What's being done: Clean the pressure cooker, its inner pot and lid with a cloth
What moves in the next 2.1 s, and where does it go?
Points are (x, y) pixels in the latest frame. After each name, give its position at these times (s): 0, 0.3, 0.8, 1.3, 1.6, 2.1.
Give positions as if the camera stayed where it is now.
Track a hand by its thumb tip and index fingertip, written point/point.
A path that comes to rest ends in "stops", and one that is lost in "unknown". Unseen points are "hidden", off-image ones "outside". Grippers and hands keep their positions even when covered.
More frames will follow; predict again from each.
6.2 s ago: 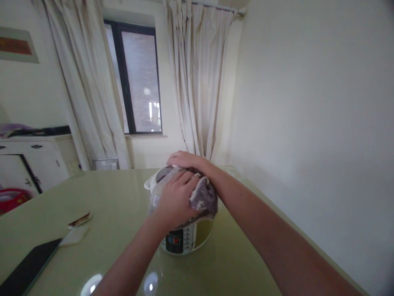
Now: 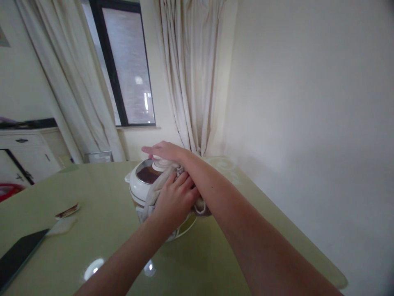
gray patterned cloth: (169, 191) (181, 201) (184, 226) (180, 231) (174, 215) (171, 219)
left hand: (194, 193)/(201, 187) (210, 200)/(219, 194) (199, 243)/(198, 240) (173, 228)/(182, 225) (182, 227)/(188, 226) (161, 227)/(173, 217)
right hand: (139, 149)/(150, 160) (137, 154)/(153, 162) (140, 157)/(152, 160) stops

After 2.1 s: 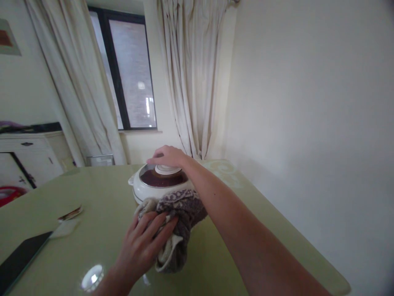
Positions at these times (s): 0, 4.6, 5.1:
gray patterned cloth: (174, 222) (131, 216) hidden
left hand: (163, 230)/(175, 219) (140, 218)/(137, 209) unknown

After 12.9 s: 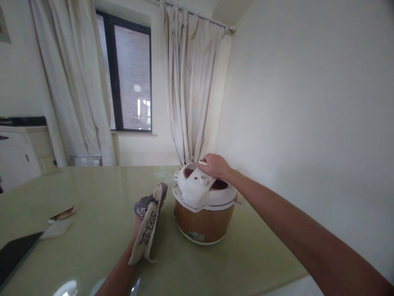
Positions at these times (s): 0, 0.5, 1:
white and gold pressure cooker: (204, 204) (197, 200) (194, 202)
right hand: (196, 164)/(204, 164) (190, 164)/(193, 164) (184, 160)/(188, 162)

